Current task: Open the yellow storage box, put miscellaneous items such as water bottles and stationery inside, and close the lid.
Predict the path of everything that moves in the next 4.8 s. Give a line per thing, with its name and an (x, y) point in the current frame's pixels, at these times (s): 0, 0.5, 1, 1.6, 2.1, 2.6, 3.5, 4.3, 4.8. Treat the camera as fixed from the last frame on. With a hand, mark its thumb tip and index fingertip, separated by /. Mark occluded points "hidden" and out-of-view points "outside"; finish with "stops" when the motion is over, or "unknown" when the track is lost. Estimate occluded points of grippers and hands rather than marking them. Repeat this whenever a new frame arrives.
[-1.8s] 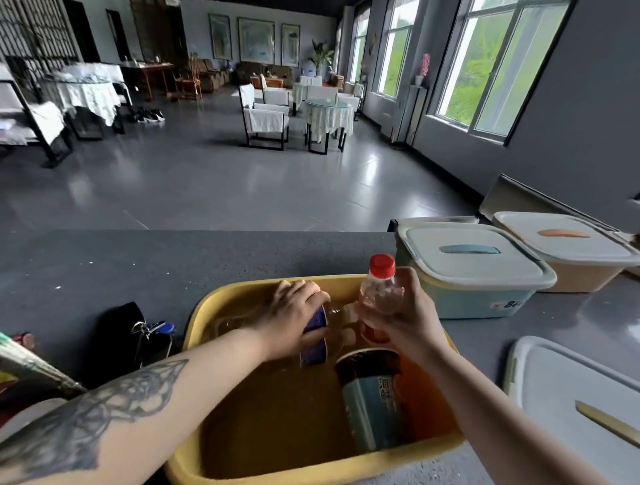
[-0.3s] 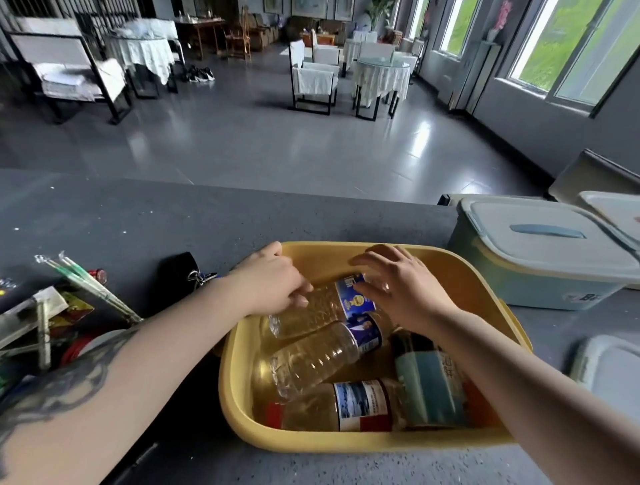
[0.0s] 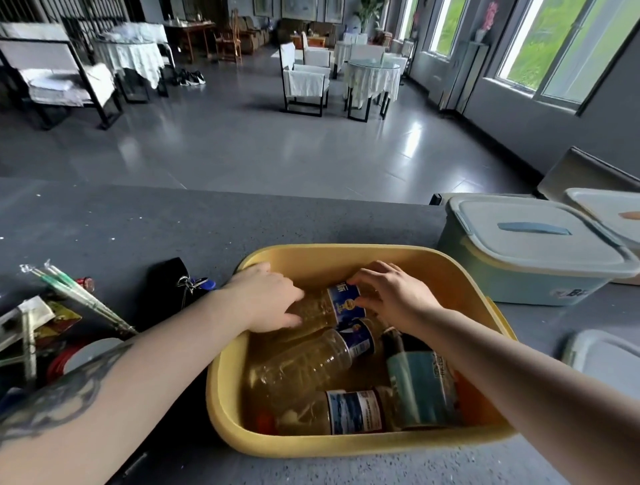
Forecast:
clear bottle with blue label: (315, 309) (324, 305) (327, 317) (334, 319) (333, 316) (317, 318) stops
blue and black paper cup: (418, 380) (422, 379) (436, 363) (433, 383) (419, 375) hidden hidden (434, 365) (434, 365)
wrapped chopsticks: (88, 298) (88, 298) (88, 298) (88, 298) (88, 298) (88, 298) (80, 296) (346, 276) (332, 286)
wrapped chopsticks: (29, 345) (29, 345) (29, 345) (29, 345) (29, 345) (29, 345) (3, 331) (275, 197) (351, 241)
left hand: (304, 319)/(296, 303) (325, 347)/(337, 314) (302, 362)/(340, 324) (291, 351)/(332, 317) (275, 341)/(349, 313) (114, 318)/(120, 293) (33, 356)/(19, 369) (237, 211)/(254, 203) (312, 249)/(323, 245)
right hand: (354, 298)/(348, 276) (372, 323)/(410, 323) (424, 308)/(447, 317) (376, 344)/(385, 314) (387, 391)/(386, 313) (123, 356)/(122, 311) (104, 310)/(111, 310) (390, 269)/(377, 265) (373, 271)/(365, 265)

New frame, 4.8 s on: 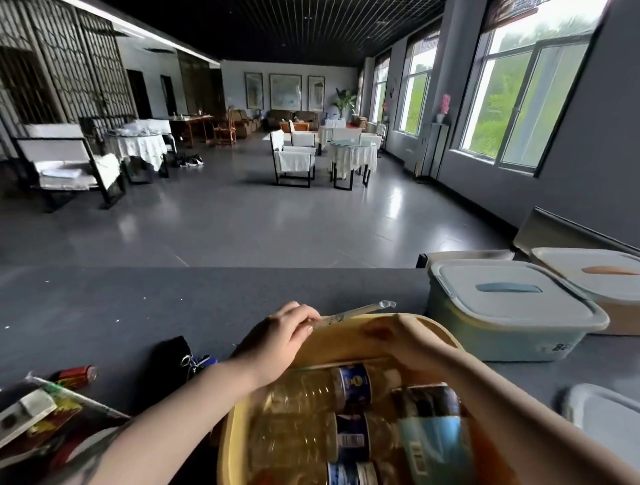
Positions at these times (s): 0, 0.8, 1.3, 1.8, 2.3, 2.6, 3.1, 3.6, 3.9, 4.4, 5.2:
wrapped chopsticks: (331, 356) (313, 370) stops
wrapped chopsticks: (345, 315) (354, 361) stops
wrapped chopsticks: (78, 397) (78, 397) (78, 397) (57, 389) (73, 386) (62, 336) (244, 266) (381, 343) (319, 367) (353, 358) (353, 358)
wrapped chopsticks: outside outside outside outside outside outside (176, 306) (286, 293) (303, 316) (342, 348) (349, 360)
left hand: (311, 323)/(320, 319) (306, 301)/(304, 291) outside outside outside outside (143, 331)/(148, 326) (258, 311)/(265, 304) (276, 331)/(283, 323) (338, 348)/(350, 344) (340, 350)/(336, 337)
right hand: (368, 339)/(360, 334) (426, 324)/(423, 306) outside (57, 400)/(69, 376) (72, 394)/(82, 395) (59, 356)/(67, 357) (249, 297)/(247, 300) (331, 351)/(333, 348) (331, 354)/(328, 352) (434, 331)/(437, 301) (412, 335)/(412, 307)

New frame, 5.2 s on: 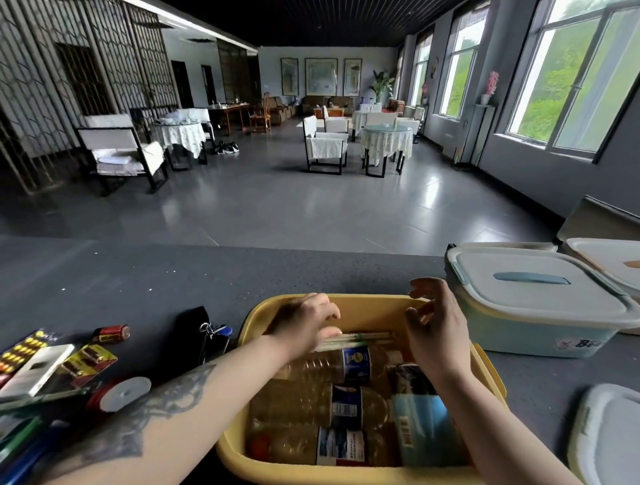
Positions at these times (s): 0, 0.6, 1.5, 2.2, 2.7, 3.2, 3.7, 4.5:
green and blue striped box: (15, 440) (15, 440) (10, 434) (230, 297) (337, 316) (334, 334) (309, 367) (288, 375)
red ribbon spool: (123, 396) (123, 396) (114, 397) (302, 324) (405, 349) (401, 350) (391, 359) hidden
yellow plastic packet: (71, 454) (71, 454) (71, 454) (71, 454) (71, 454) (71, 454) (71, 454) (103, 431)
left hand: (341, 325)/(339, 314) (74, 423)/(79, 410) (16, 446)/outside (231, 309)/(228, 272) (341, 325)/(335, 295) (337, 343)/(340, 309) (297, 381)/(333, 342) (68, 443)/(67, 419)
right hand: (410, 315)/(411, 287) (210, 383)/(208, 354) (79, 412)/(141, 358) (266, 344)/(313, 299) (376, 352)/(406, 353) (380, 341)/(403, 355) (386, 336)/(405, 353) (116, 423)/(100, 404)

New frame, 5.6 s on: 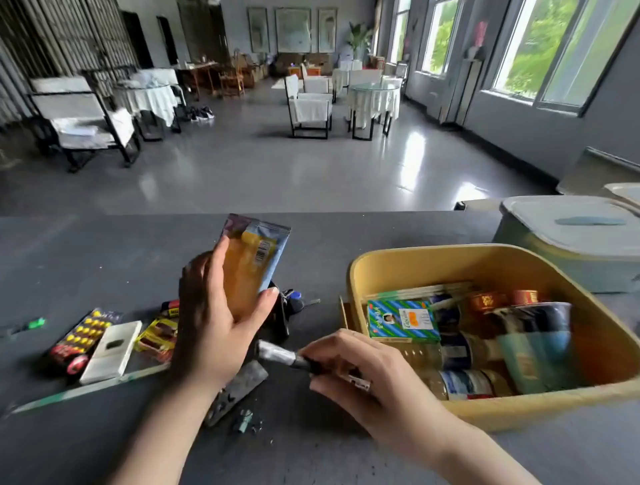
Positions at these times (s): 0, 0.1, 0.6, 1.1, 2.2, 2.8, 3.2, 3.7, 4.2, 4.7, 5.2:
yellow plastic packet: (250, 265) (273, 238) (393, 244) (424, 266) (412, 314) stops
black and silver pen: (305, 363) (376, 300) (411, 283) hidden hidden hidden hidden hidden hidden hidden hidden
blue tube: (143, 435) (143, 435) (143, 435) (143, 435) (143, 435) (154, 427) (168, 381) (420, 248) (404, 298) stops
small binder clip: (247, 422) (247, 422) hidden hidden hidden (241, 421) (261, 386) (492, 274) (444, 264) hidden hidden
left hand: (270, 289)/(226, 238) (296, 261)/(251, 211) (412, 270)/(375, 215) (433, 299)/(424, 237) (250, 345)/(245, 329) (169, 439)/(146, 411) (173, 393)/(162, 371) (421, 259)/(423, 234) (398, 297)/(408, 286) (393, 293)/(402, 291) (401, 284)/(401, 278)
right hand: (312, 375)/(301, 359) (374, 316)/(358, 300) (411, 279)/(405, 275) (457, 250)/(448, 243) (385, 315)/(377, 291) (227, 447)/(237, 413) (236, 406)/(237, 381) (475, 280)/(477, 265) (430, 270)/(429, 260) (422, 289)/(415, 281) (427, 285)/(421, 273)

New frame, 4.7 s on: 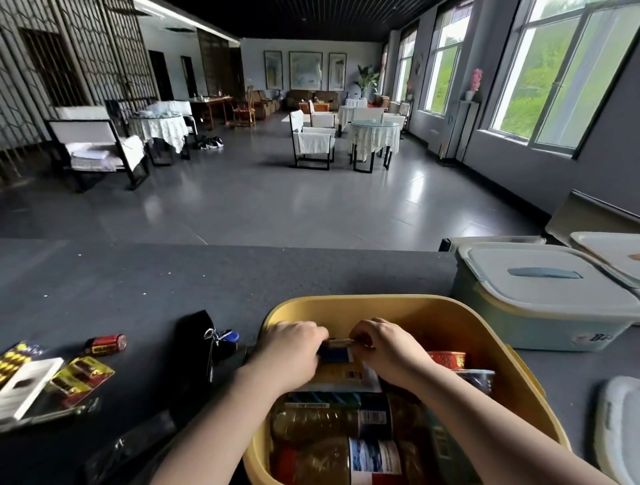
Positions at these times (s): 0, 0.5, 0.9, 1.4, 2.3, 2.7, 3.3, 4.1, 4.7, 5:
silver pill blister pack: (130, 445) (130, 445) (130, 445) (144, 438) (135, 399) (72, 401) (322, 314) (338, 350) (341, 351) (331, 352)
bunch of keys with black fob: (208, 338) (208, 338) (208, 338) (208, 338) (198, 352) (169, 357) (432, 402) (385, 430) (388, 435) (386, 444)
left hand: (316, 344)/(327, 342) (323, 335)/(326, 328) (166, 383)/(174, 372) (143, 459)/(138, 425) (127, 415)/(125, 394) (86, 384)/(88, 371) (329, 324)/(332, 304) (326, 347)/(334, 325) (332, 348)/(339, 336) (241, 314)/(249, 299)
right hand: (351, 340)/(348, 330) (357, 336)/(353, 323) (284, 338)/(277, 319) (144, 423)/(132, 396) (174, 373)/(197, 348) (129, 356)/(158, 354) (400, 420)/(400, 393) (365, 426)/(360, 383) (357, 403)/(366, 382) (322, 369)/(322, 362)

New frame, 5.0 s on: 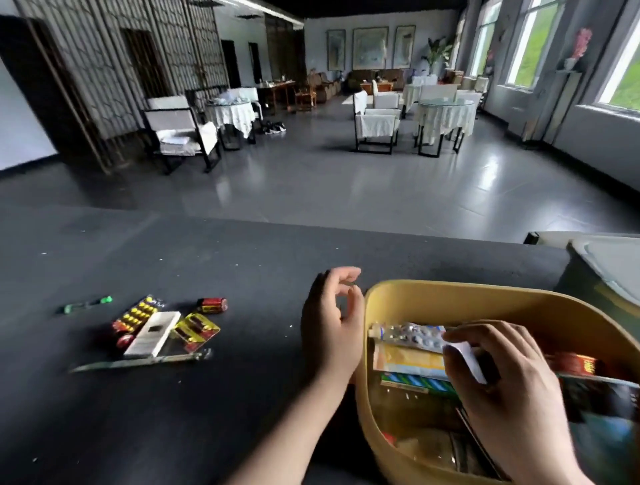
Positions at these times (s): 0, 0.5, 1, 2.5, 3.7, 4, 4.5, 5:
wrapped chopsticks: (142, 361) (142, 361) (145, 367) (435, 291) hidden hidden hidden hidden
yellow and red battery pack: (195, 330) (195, 330) (183, 326) (607, 286) (422, 312) (410, 332) (411, 331) (396, 335)
left hand: (355, 288)/(362, 275) (162, 391)/(167, 372) (164, 375)/(170, 353) (477, 293)/(505, 282) (381, 307)/(377, 283) (377, 303)/(379, 276) (376, 302)/(371, 275) (214, 378)/(206, 356)
right hand: (447, 352)/(443, 345) (221, 403)/(212, 382) (173, 337)/(183, 318) (609, 306)/(619, 300) (428, 317)/(428, 304) (420, 338)/(412, 314) (414, 330)/(411, 305) (247, 356)/(235, 333)

